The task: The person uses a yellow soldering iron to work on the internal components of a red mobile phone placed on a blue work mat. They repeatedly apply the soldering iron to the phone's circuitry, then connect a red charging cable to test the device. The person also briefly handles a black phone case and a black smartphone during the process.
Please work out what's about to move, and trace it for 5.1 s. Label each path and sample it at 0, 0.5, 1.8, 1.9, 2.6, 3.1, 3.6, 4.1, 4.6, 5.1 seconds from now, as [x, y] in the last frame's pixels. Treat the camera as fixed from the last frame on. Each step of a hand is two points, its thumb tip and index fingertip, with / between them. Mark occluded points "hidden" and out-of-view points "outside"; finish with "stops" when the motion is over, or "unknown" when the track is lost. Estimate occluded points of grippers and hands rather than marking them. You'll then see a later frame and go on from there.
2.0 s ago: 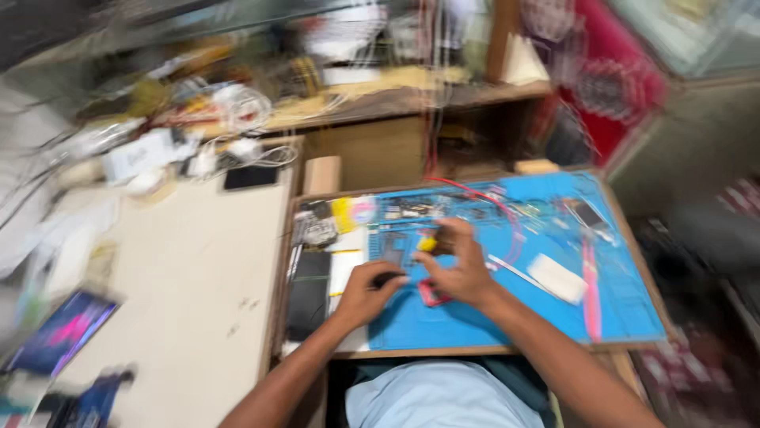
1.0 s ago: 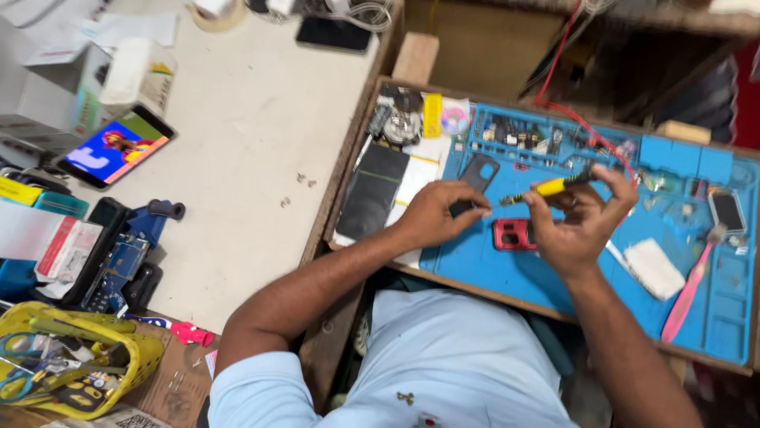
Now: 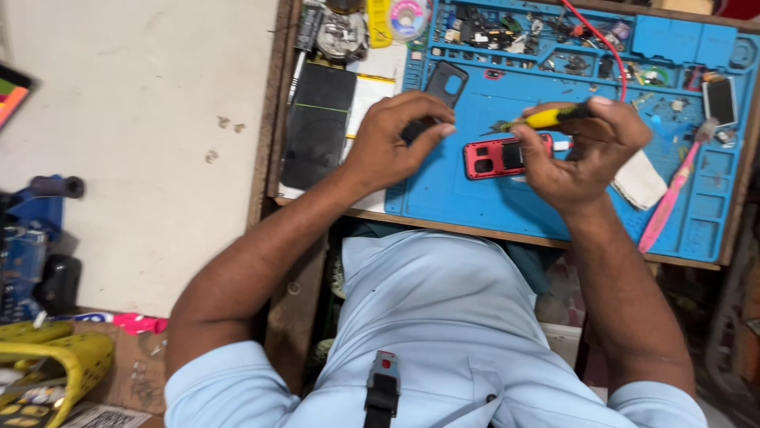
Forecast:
yellow and black screwdriver: [543, 119] [573, 125] [575, 138] [571, 141] [528, 128] [526, 110] [522, 111] [525, 111] [542, 115] [584, 112]
red mobile phone: [503, 157] [509, 156] [511, 160] [509, 160] [509, 158] [499, 149] [491, 148] [494, 148] [498, 155] [528, 142]
left hand: [447, 132]/[446, 122] [475, 192]/[472, 185] [471, 195]/[471, 189] [470, 197]/[471, 189] [470, 195]/[469, 187] [469, 174]/[465, 160] [464, 172]/[463, 154] [466, 172]/[466, 155] [477, 169]/[474, 156] [426, 113]/[430, 106]
right hand: [521, 126]/[595, 106] [555, 131]/[628, 111] [552, 145]/[626, 135] [545, 146]/[617, 136] [508, 141]/[551, 113] [500, 132]/[546, 96] [492, 135]/[545, 95] [496, 135]/[543, 99] [516, 124]/[565, 87] [551, 130]/[638, 95]

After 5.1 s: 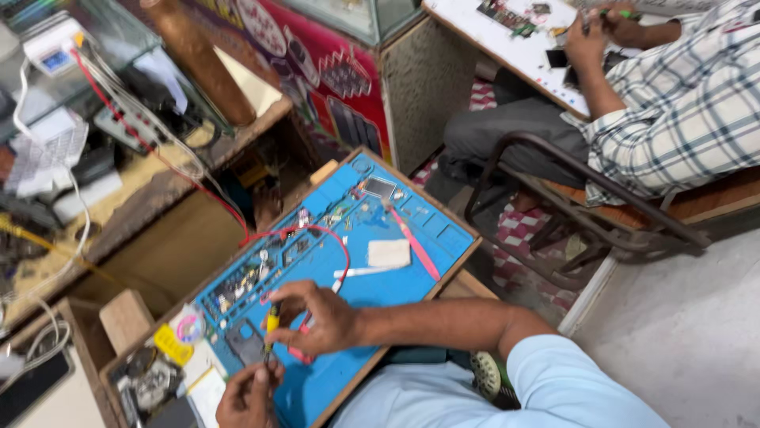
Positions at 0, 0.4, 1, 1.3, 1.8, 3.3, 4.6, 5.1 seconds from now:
yellow and black screwdriver: [272, 323] [270, 320] [264, 331] [265, 340] [296, 332] [328, 321] [304, 354] [313, 349]
red mobile phone: [303, 347] [303, 347] [303, 347] [303, 347] [303, 347] [314, 343] [300, 377] [300, 377]
left hand: [262, 374]/[262, 366] [251, 367]/[254, 359] [243, 370]/[249, 364] [240, 375]/[245, 368] [261, 378]/[272, 365] [300, 386]/[290, 370] outside outside
right hand: [275, 341]/[278, 298] [270, 340]/[278, 299] [269, 345]/[278, 306] [270, 355]/[283, 318] [292, 341]/[314, 308] [330, 327]/[329, 304] [308, 356]/[302, 335] [323, 351]/[317, 333]

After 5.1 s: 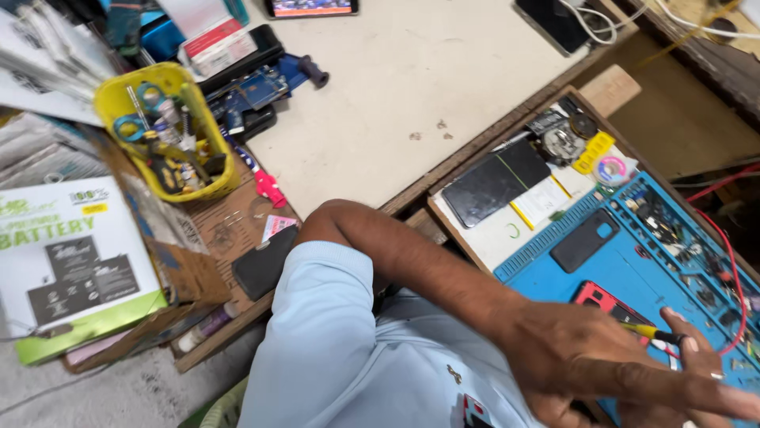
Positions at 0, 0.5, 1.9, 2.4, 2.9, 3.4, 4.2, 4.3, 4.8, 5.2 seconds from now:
yellow and black screwdriver: [646, 331] [656, 329] [718, 361] outside [747, 390] [646, 351] [697, 345] [696, 347] [690, 342] [686, 341]
red mobile phone: [609, 309] [609, 309] [629, 326] [628, 340] [635, 314] [639, 307] [629, 287] stops
left hand: outside/[653, 427] [567, 315]/[603, 285] [582, 322]/[613, 299] [585, 335]/[621, 316] [603, 310]/[626, 282] [592, 308]/[624, 296] [589, 329]/[603, 320] [589, 328]/[599, 320] [589, 331]/[600, 318] [589, 329]/[594, 321]
right hand: [634, 336]/[684, 349] [638, 333]/[693, 343] [701, 355]/outside outside [740, 386]/outside [638, 340]/[689, 350] [690, 344]/[757, 363] [694, 342]/[751, 358] [688, 334]/[746, 350] [681, 338]/[730, 343]

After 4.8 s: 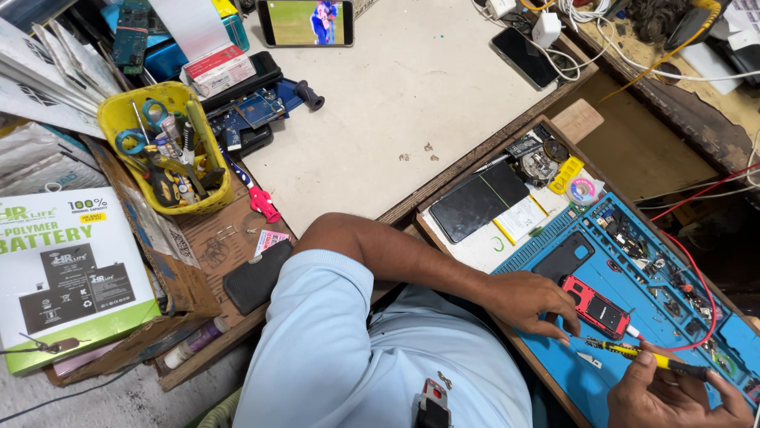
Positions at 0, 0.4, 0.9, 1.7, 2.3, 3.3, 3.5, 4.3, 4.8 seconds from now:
yellow and black screwdriver: [653, 358] [650, 359] [643, 364] [638, 365] [711, 389] [703, 388] [699, 384] [686, 339] [676, 339]
red mobile phone: [595, 308] [595, 308] [595, 308] [595, 308] [612, 326] [594, 358] [594, 359] [590, 352] [593, 347]
left hand: [562, 349]/[571, 337] [562, 348]/[566, 340] [564, 350]/[565, 337] [580, 347]/[583, 336] [590, 337]/[629, 301] [575, 354]/[605, 340] [574, 355]/[602, 341] [575, 354]/[599, 335] [570, 360]/[607, 360]
right hand: [650, 351]/[702, 364] [645, 356]/[688, 358] [638, 359]/[676, 358] [615, 364]/[673, 392] [688, 380]/outside [677, 377]/[744, 416] [675, 375]/[741, 412] [664, 339]/[725, 346] [658, 339]/[704, 348]

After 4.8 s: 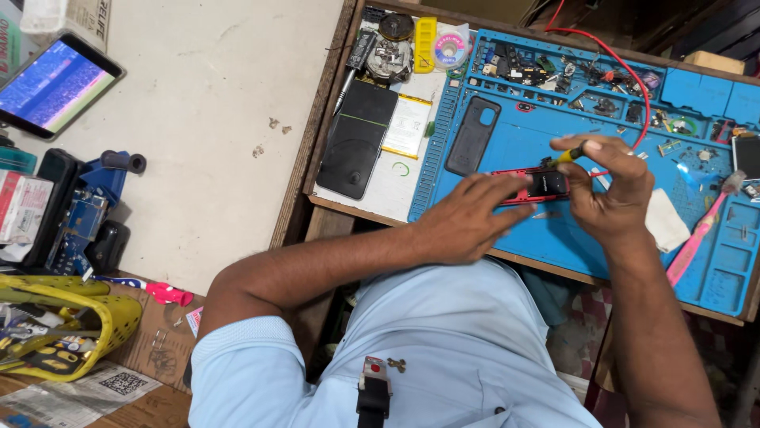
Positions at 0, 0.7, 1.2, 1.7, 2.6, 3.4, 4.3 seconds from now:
yellow and black screwdriver: [569, 155] [568, 156] outside outside outside [612, 210] [564, 220]
red mobile phone: [531, 184] [529, 186] [540, 186] [546, 188] [536, 182] [536, 181] [511, 173]
left hand: [502, 229]/[530, 208] [508, 244]/[521, 229] [513, 220]/[535, 187] [519, 210]/[533, 195] [512, 205]/[526, 186] [502, 216]/[520, 191] outside
right hand: [556, 164]/[593, 149] [555, 164]/[601, 145] [752, 159]/outside [747, 163]/outside outside [576, 216]/[585, 184] [547, 229]/[556, 215]

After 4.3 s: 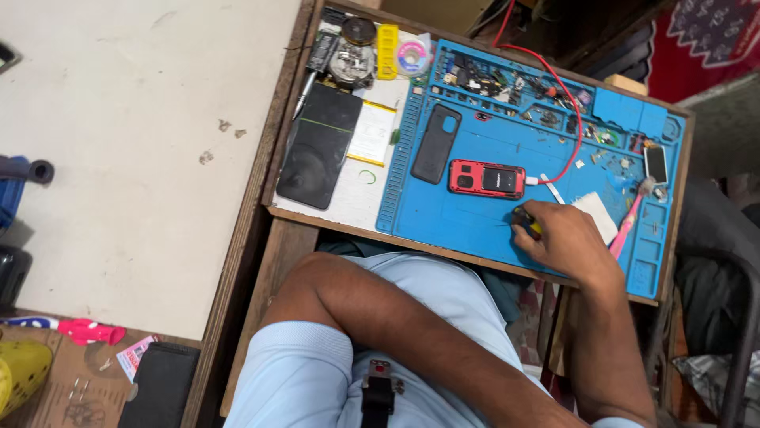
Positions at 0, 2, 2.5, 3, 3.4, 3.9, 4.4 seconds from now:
yellow and black screwdriver: [531, 224] [464, 98] [440, 110] [455, 105] [541, 118] [577, 145] [557, 132]
right hand: [516, 233]/[523, 219] [459, 92]/[467, 92] [434, 104]/[440, 106] [458, 92]/[462, 96] [561, 114]/[552, 111] [599, 142]/[580, 141] [574, 148]/[559, 143]

